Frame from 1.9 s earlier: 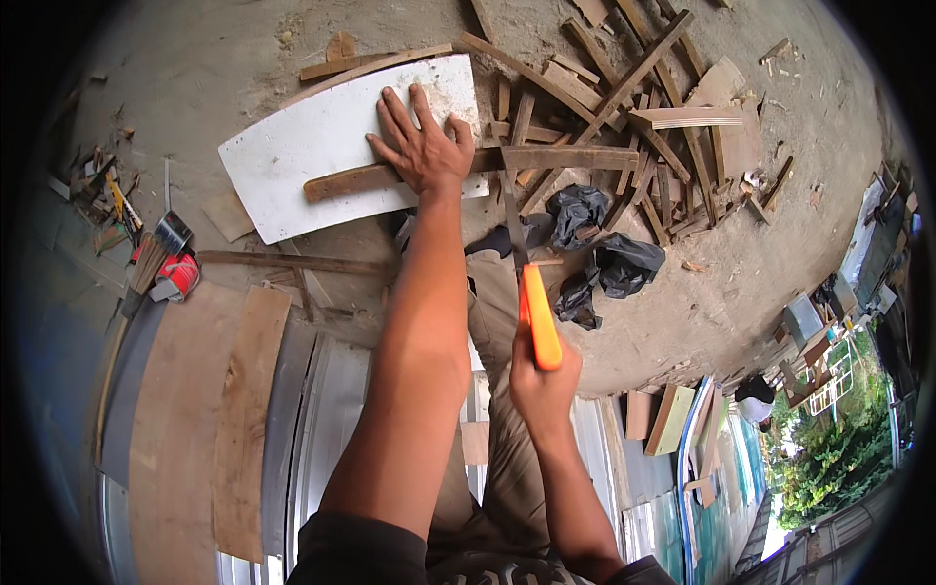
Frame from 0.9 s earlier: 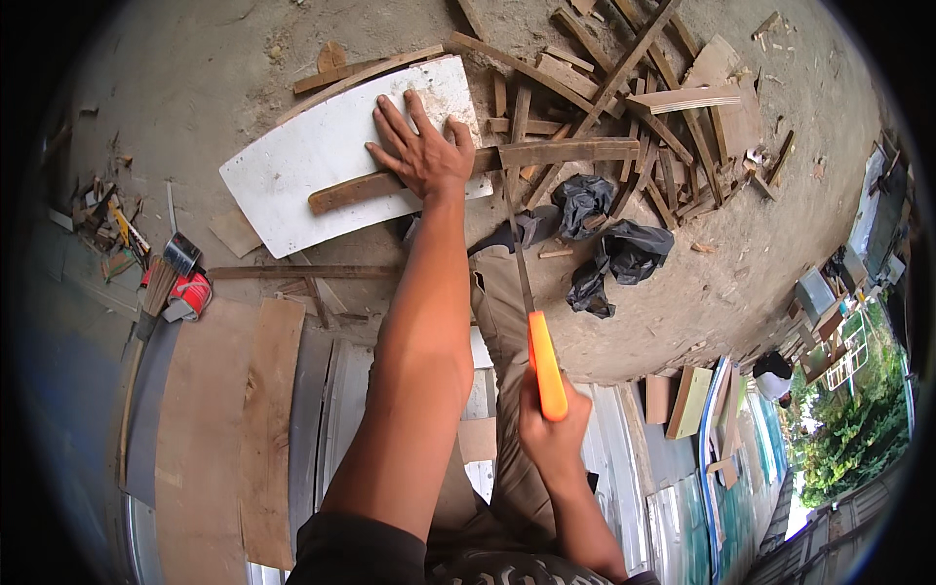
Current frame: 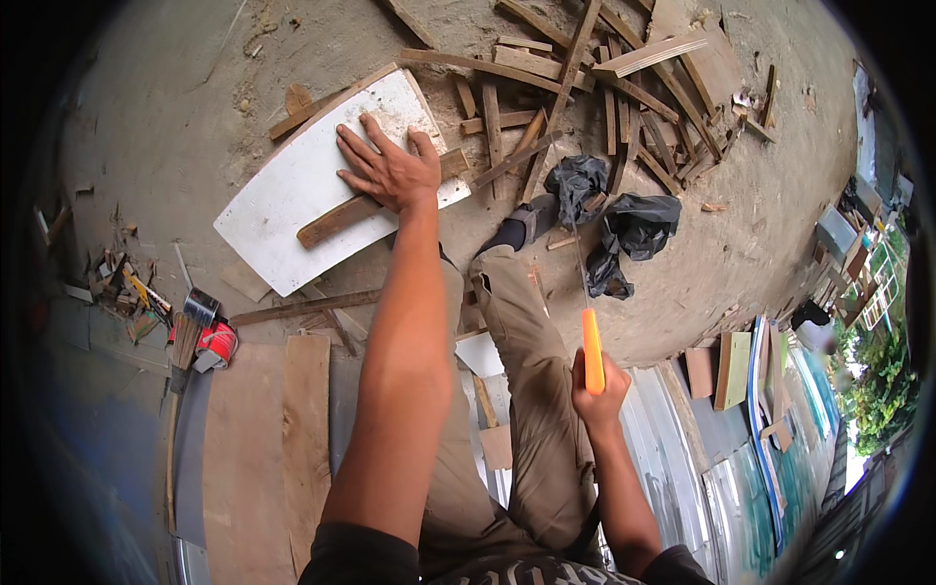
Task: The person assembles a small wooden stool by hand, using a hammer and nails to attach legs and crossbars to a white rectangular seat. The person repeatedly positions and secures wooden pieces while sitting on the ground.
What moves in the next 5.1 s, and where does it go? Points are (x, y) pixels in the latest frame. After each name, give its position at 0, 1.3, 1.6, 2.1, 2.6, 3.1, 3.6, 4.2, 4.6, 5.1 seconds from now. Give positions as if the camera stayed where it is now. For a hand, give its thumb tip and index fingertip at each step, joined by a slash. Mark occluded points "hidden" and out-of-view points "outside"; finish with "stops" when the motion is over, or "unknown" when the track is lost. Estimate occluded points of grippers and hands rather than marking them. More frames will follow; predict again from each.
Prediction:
hand saw with orange handle: (586, 300) (548, 209) stops
short dark wooden batten: (377, 200) (365, 172) (361, 267) (372, 200) (377, 197) (441, 135) (582, 76) (525, 110) (518, 125) (565, 135)
T-shaped wooden leg and crossbar assembly: (562, 91) (562, 91) (562, 91) (562, 91) (562, 91) (562, 91) (562, 91) (562, 91) (562, 91) (581, 109)
left hand: (413, 133)/(361, 116) (391, 181)/(360, 161) (383, 271)/(335, 258) (308, 337)/(302, 330) (355, 269)/(351, 280) (320, 274)/(320, 272) (402, 324)/(381, 296) (409, 320)/(382, 298) (410, 322)/(382, 300) (428, 289)/(399, 263)
right hand: (575, 361)/(582, 359) (457, 140)/(442, 120) (436, 249)/(384, 252) (424, 216)/(452, 182) (431, 203)/(431, 185) (487, 174)/(512, 122) (569, 98)/(569, 98) (516, 142)/(528, 129) (506, 140)/(508, 143) (540, 143)/(534, 142)

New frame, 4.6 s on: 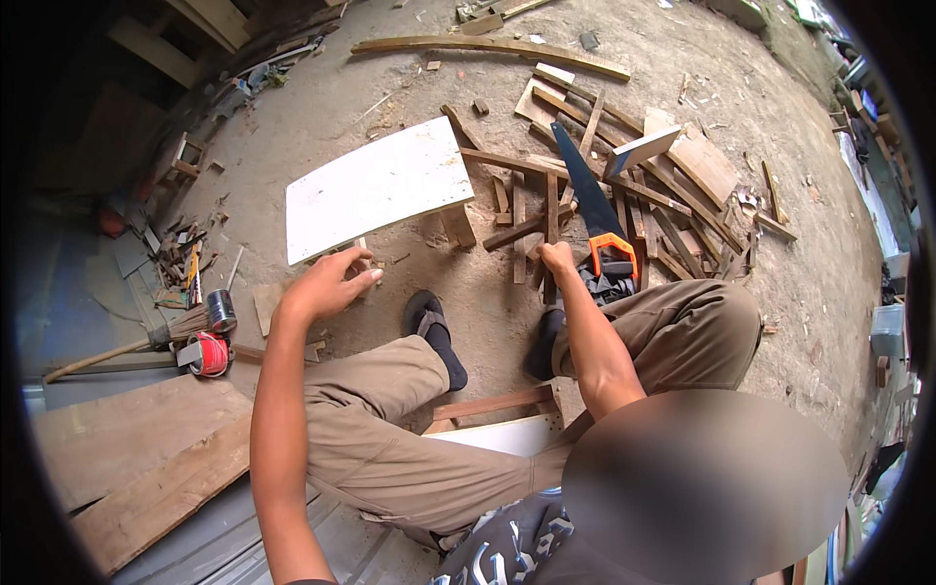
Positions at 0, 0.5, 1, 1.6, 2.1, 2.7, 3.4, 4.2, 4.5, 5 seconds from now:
short dark wooden batten: (551, 234) (571, 183) (594, 148) (460, 215) (489, 204) (505, 153) (508, 247) (497, 267) (496, 262) (494, 260)
T-shaped wooden leg and crossbar assembly: (572, 183) (585, 158) (606, 82) (402, 177) (262, 116) (306, 333) (300, 322) (319, 335) (314, 355) (318, 355)
left hand: (379, 274)/(367, 259) (413, 253)/(400, 236) (427, 220)/(418, 201) (413, 145)/(409, 118) (322, 107)/(302, 56) (438, 254)/(459, 229) (383, 268)/(405, 234) (439, 283)/(421, 262) (438, 280)/(410, 266) (439, 277)/(412, 262)
right hand: (540, 248)/(543, 255) (549, 186)/(548, 196) (579, 135)/(561, 138) (446, 175)/(408, 176) (481, 248)/(460, 224) (494, 191)/(478, 173) (481, 238)/(494, 239) (476, 255)/(473, 246) (473, 248)/(473, 231) (470, 244)/(472, 226)

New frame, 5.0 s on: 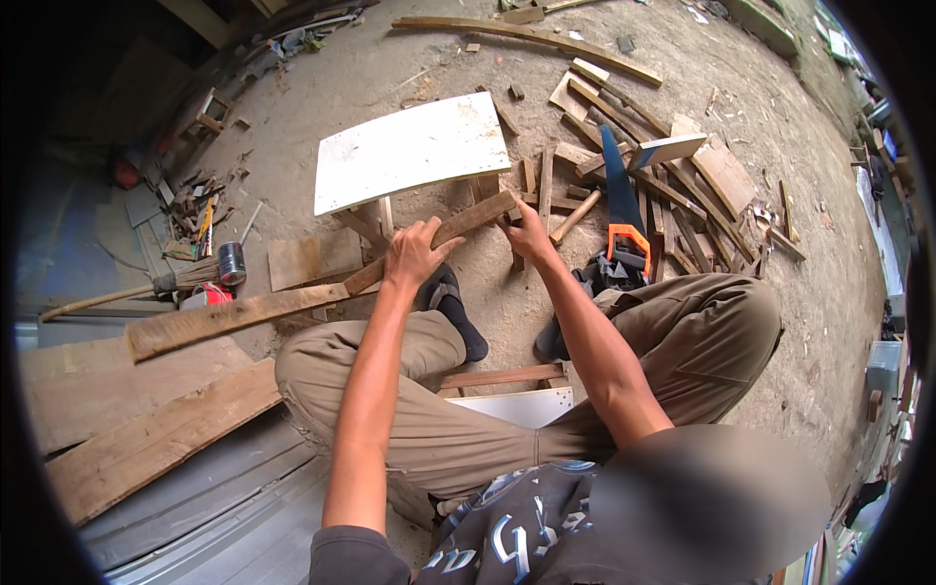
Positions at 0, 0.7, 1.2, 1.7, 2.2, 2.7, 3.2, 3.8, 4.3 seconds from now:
short dark wooden batten: (516, 234) (515, 237) (515, 251) stops
T-shaped wooden leg and crossbar assembly: (351, 287) (348, 274) (345, 260) (351, 275) stops
left hand: (464, 242)/(437, 226) (463, 240)/(441, 226) (501, 233)/(495, 207) (510, 235)/(505, 208) (507, 232)/(503, 210) (515, 230)/(505, 206) stops
right hand: (495, 216)/(498, 199) (498, 217)/(499, 203) (498, 237)/(495, 215) (506, 234)/(502, 220) (506, 232)/(505, 214) (506, 229)/(506, 210) (506, 231)/(507, 208) (506, 229)/(506, 210) (505, 236)/(504, 208)

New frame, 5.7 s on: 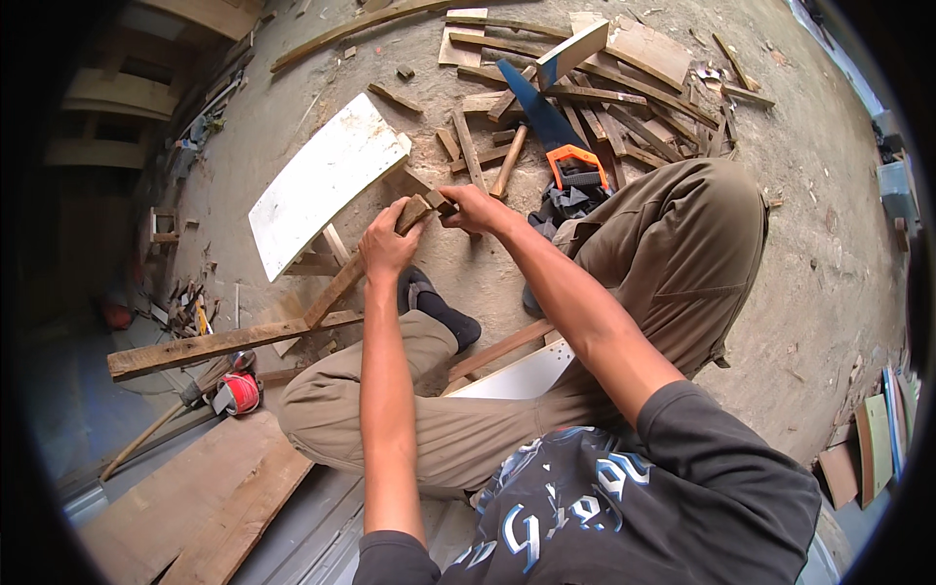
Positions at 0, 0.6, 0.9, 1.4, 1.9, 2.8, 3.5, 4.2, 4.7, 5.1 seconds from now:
short dark wooden batten: (450, 212) (444, 215) (443, 217) (445, 217) (454, 219) (436, 221) stops
T-shaped wooden leg and crossbar assembly: (313, 322) (312, 319) (312, 320) (313, 325) (299, 303) (301, 309) (299, 310) (306, 299) (305, 307) (306, 309)
left hand: (426, 219)/(410, 199) (433, 219)/(414, 199) (432, 221)/(412, 201) (432, 209)/(412, 194) (293, 302)/(325, 309) (289, 290)/(302, 294) (284, 290)/(302, 294) (302, 279)/(308, 285) (303, 289)/(306, 293) (300, 292)/(305, 295)
right hand: (445, 224)/(435, 204) (440, 230)/(429, 208) (440, 230)/(430, 210) (416, 187)/(421, 183) (430, 180)/(434, 189) (429, 177)/(433, 189) (427, 187)/(425, 189) stops

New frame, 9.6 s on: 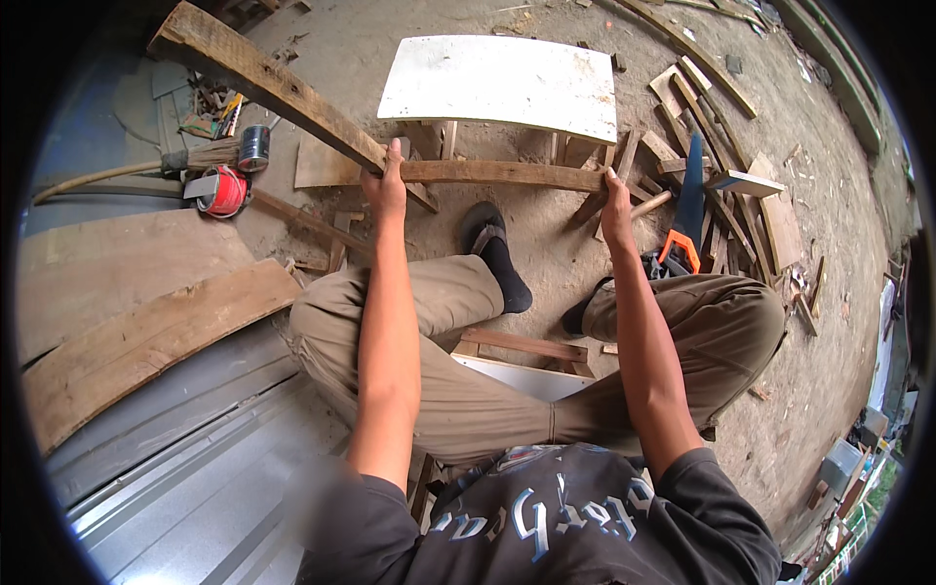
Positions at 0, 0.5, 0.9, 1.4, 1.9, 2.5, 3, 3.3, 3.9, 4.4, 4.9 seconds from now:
short dark wooden batten: (588, 206) (591, 205) (590, 206) (588, 204) (588, 204) (587, 208) (589, 204) (591, 199) (596, 197) (590, 185) (595, 182)
T-shaped wooden leg and crossbar assembly: (393, 170) (394, 167) (394, 170) (394, 169) (396, 169) (395, 172) (397, 171) (397, 169) (405, 172) (417, 171) (417, 173)
left hand: (395, 143)/(395, 153) (398, 141)/(399, 154) (397, 143)/(398, 155) (397, 143)/(399, 155) (399, 144)/(400, 154) (398, 146)/(398, 156) (395, 161)/(385, 151) (398, 173)/(376, 172) (587, 197)/(592, 168) stops
right hand: (615, 170)/(603, 187) (616, 170)/(607, 188) (614, 169)/(596, 170) (616, 169)/(602, 182) (619, 168)/(603, 183) (617, 173)/(607, 191) (609, 169)/(598, 184) (604, 169)/(596, 184) (614, 170)/(578, 179) stops

